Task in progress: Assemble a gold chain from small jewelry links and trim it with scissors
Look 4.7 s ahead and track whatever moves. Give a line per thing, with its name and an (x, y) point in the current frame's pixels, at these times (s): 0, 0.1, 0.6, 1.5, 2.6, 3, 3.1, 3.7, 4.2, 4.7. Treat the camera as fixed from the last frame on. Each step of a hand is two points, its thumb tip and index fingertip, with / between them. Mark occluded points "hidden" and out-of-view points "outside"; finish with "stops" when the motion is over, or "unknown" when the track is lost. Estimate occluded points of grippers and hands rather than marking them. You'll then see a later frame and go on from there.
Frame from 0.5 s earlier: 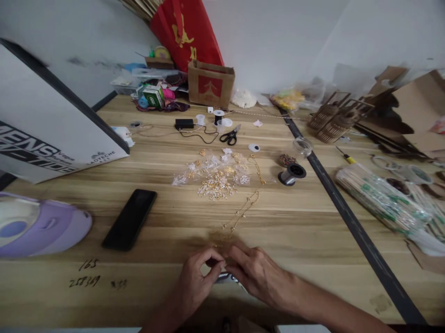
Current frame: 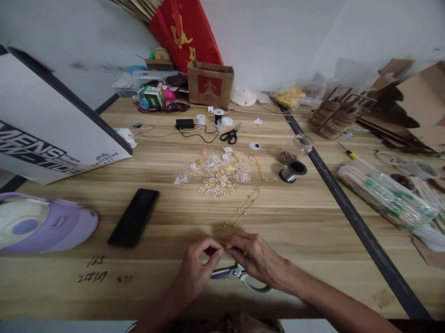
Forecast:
gold beaded chain: (235, 223) (236, 222) (241, 213) stops
left hand: (219, 249)/(220, 257) (218, 244)/(219, 251) (225, 236)/(223, 242) (222, 235)/(223, 241) (222, 235)/(226, 236) stops
right hand: (230, 249)/(229, 255) (235, 243)/(234, 248) (233, 234)/(232, 239) (234, 238)/(230, 238) (235, 236)/(234, 241) (231, 241)/(230, 246) stops

